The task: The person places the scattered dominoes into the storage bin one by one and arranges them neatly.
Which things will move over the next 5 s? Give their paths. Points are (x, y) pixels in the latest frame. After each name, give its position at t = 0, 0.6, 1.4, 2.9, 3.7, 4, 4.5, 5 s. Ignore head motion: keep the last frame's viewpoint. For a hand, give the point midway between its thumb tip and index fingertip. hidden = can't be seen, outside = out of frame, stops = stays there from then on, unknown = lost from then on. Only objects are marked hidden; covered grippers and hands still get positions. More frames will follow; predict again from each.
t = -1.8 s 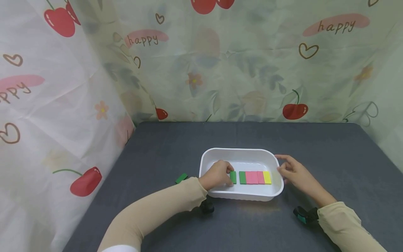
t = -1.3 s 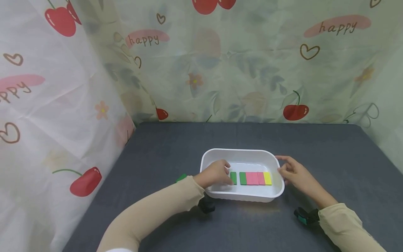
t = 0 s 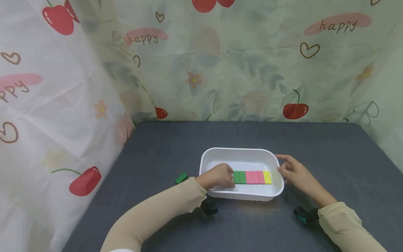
green domino: (181, 178) (181, 178) (181, 178) (181, 173) (209, 166) (219, 166) (230, 173) (230, 176)
left hand: (232, 178) (231, 167) (186, 154) (182, 172) (209, 164) (219, 165) (228, 171) (228, 175)

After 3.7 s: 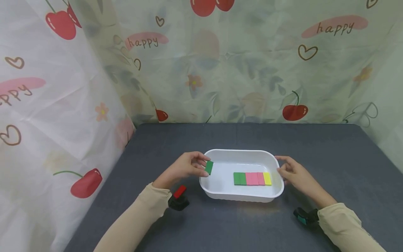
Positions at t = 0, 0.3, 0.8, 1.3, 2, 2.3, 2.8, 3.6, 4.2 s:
green domino: (209, 167) (219, 167) (229, 174) (230, 178) stops
left hand: (209, 166) (219, 166) (228, 173) (227, 176) (228, 178) (227, 178) (228, 178) (229, 166) (197, 147)

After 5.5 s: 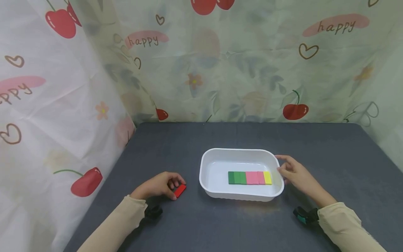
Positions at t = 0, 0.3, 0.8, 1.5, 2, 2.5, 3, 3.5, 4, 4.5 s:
red domino: (180, 190) (181, 185) (193, 166) (220, 166) (226, 172) (226, 177) stops
left hand: (181, 189) (183, 184) (195, 165) (220, 166) (225, 171) (224, 176) stops

